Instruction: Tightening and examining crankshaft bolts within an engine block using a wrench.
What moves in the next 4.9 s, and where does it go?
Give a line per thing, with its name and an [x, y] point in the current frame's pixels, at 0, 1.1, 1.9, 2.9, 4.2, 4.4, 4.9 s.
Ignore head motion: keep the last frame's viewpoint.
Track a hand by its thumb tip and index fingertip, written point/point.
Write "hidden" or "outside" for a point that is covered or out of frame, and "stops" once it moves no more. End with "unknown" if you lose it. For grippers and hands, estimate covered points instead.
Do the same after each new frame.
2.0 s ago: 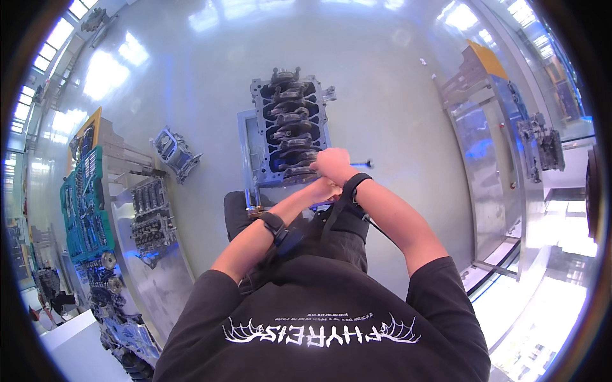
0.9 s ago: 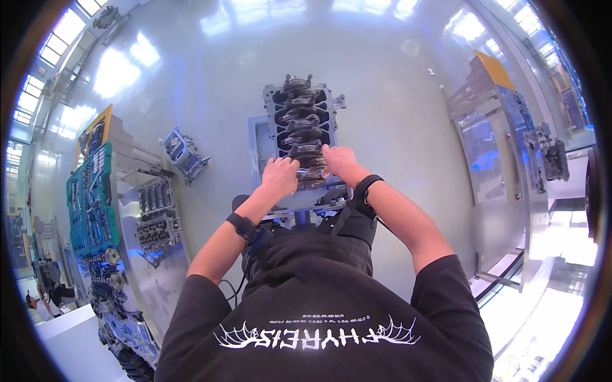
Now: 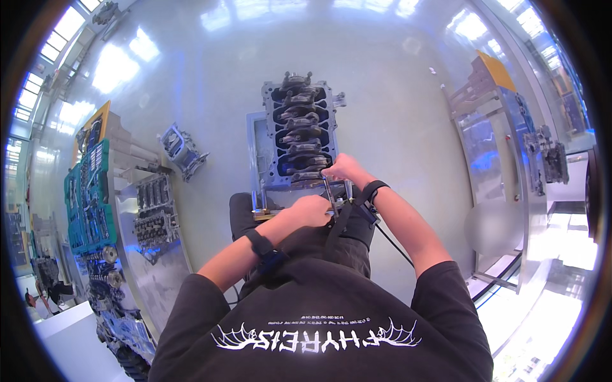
silver combination wrench: [330, 194] [340, 185] [315, 143] [314, 173] [321, 174] [341, 150] [304, 153]
left hand: [325, 212]/[329, 208] [328, 202]/[328, 199] [309, 162]/[307, 137] [306, 181]/[302, 168] [314, 186]/[317, 186] [304, 172]/[307, 171] [300, 153]/[305, 133]
right hand: [329, 169]/[335, 172] [331, 168]/[342, 173] [332, 163]/[325, 153] [328, 168]/[327, 165] [323, 171]/[331, 173] [325, 163]/[327, 158] [312, 156]/[312, 152]

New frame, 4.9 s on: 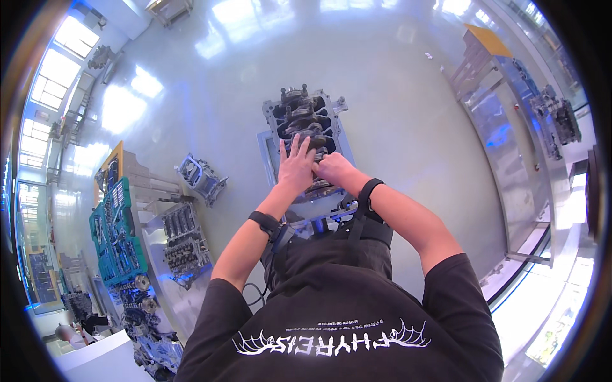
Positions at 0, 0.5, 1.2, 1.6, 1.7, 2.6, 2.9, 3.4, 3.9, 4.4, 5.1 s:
silver combination wrench: [315, 162] [312, 166] [317, 175] [316, 178] [319, 187] [363, 166] [362, 162] [333, 147] [311, 155] [309, 174] [337, 201]
left hand: [310, 163]/[312, 143] [304, 182]/[305, 162] [305, 184]/[306, 165] [306, 189]/[306, 171] [308, 196]/[308, 185] [353, 195]/[355, 181] [352, 194]/[353, 180] [307, 184]/[310, 182] [310, 173]/[312, 153] [301, 182]/[301, 175] [332, 212]/[328, 213]
right hand: [324, 164]/[323, 161] [335, 166]/[333, 163] [337, 172]/[338, 167] [335, 173]/[340, 166] [336, 175]/[344, 173] [333, 176]/[341, 167] [335, 174]/[341, 167] [335, 170]/[324, 150] [335, 172]/[317, 154] [329, 178]/[308, 170] [331, 178]/[346, 172]

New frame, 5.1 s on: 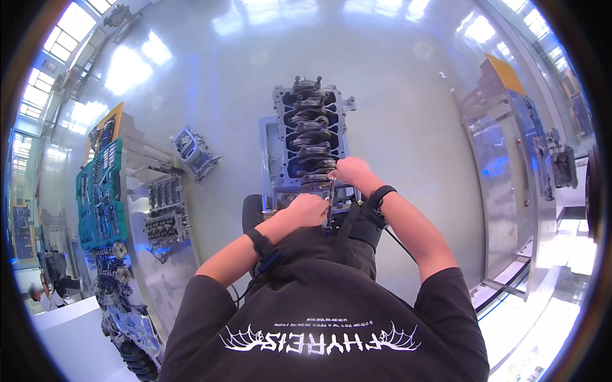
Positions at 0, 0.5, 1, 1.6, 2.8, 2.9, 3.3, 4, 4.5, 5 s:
silver combination wrench: [331, 198] [351, 191] [350, 190] [344, 146] [322, 177] [326, 178] [333, 196] [334, 200] [334, 203] [347, 200]
left hand: [325, 208]/[320, 208] [345, 211]/[352, 197] [341, 198]/[344, 184] [326, 182]/[328, 181] [323, 186]/[321, 173] [325, 190]/[323, 179] [329, 193]/[329, 182] [322, 201]/[334, 178] [326, 199]/[336, 178] [328, 199]/[338, 177]
right hand: [329, 174]/[345, 171] [330, 173]/[344, 174] [332, 175]/[339, 172] [334, 169]/[337, 159] [339, 169]/[337, 167] [339, 169]/[337, 167] [337, 177]/[337, 175] [338, 186]/[338, 185] [331, 214]/[335, 216] [352, 211]/[359, 213]

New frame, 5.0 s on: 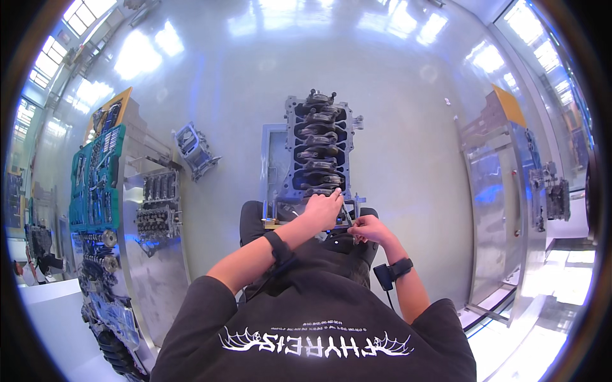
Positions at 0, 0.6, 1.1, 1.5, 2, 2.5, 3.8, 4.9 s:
silver combination wrench: [347, 216] [359, 203] [362, 183] [349, 167] [316, 175] [331, 162] [339, 169] [337, 219]
left hand: [328, 213]/[340, 193] [329, 213]/[340, 193] [329, 214]/[338, 203] [330, 216]/[329, 211] [329, 220]/[331, 210] [327, 217]/[331, 206] [308, 207]/[318, 202] [333, 208]/[342, 202]
right hand: [351, 228]/[357, 230] [370, 212]/[373, 216] [382, 168]/[381, 174] [356, 143]/[355, 148] [310, 159]/[310, 169] [316, 148]/[320, 159] [332, 147]/[339, 156] [334, 228]/[341, 231]

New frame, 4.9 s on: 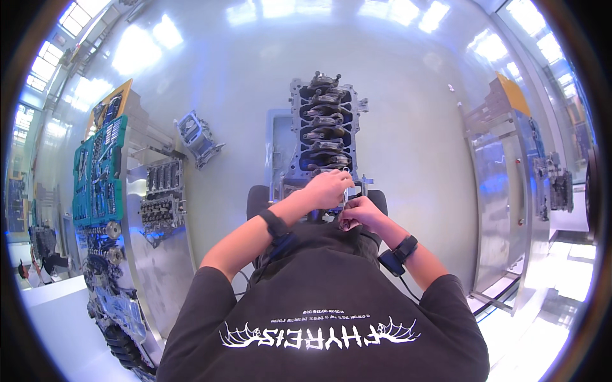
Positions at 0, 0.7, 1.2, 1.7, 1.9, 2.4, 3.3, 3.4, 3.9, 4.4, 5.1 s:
silver combination wrench: [344, 201] [372, 196] [378, 171] [361, 145] [333, 140] [319, 174] [361, 192] [367, 188] [365, 158] [319, 163] [354, 186]
left hand: [340, 189]/[349, 183] [362, 190]/[360, 177] [371, 174]/[359, 174] [359, 160]/[356, 158] [345, 159]/[346, 154] [298, 151]/[306, 147] [331, 169]/[341, 161] [331, 169]/[341, 161] [328, 173]/[340, 163] [323, 190]/[331, 182] [324, 192]/[336, 188]
right hand: [341, 210]/[348, 212] [381, 195]/[380, 199] [399, 166]/[393, 165] [357, 131]/[348, 135] [328, 122]/[323, 129] [302, 172]/[301, 181] [376, 199]/[369, 188] [385, 192]/[376, 187] [383, 138]/[379, 139] [311, 153]/[314, 163] [354, 202]/[355, 204]

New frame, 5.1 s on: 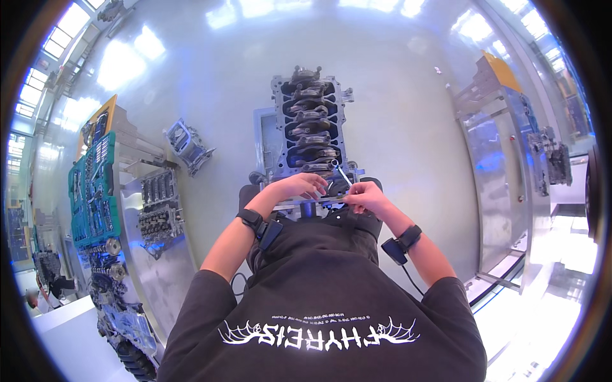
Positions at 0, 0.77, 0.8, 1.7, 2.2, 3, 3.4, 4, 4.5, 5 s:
silver combination wrench: [345, 179] [353, 177] [352, 177] [359, 173] [365, 153] [360, 141] [360, 152] [369, 143] [363, 155] [355, 159]
left hand: [315, 187]/[327, 182] [307, 184]/[318, 178] [306, 184]/[318, 178] [290, 182]/[299, 178] [292, 185]/[301, 181] [296, 189]/[304, 186] stops
right hand: [347, 195]/[349, 196] [365, 185]/[361, 183] [364, 185]/[360, 183] [375, 186]/[369, 181] [383, 152]/[382, 146] [371, 143]/[380, 143] [373, 153]/[379, 157] [384, 145]/[387, 153] [378, 155]/[379, 164] [372, 159]/[372, 169]

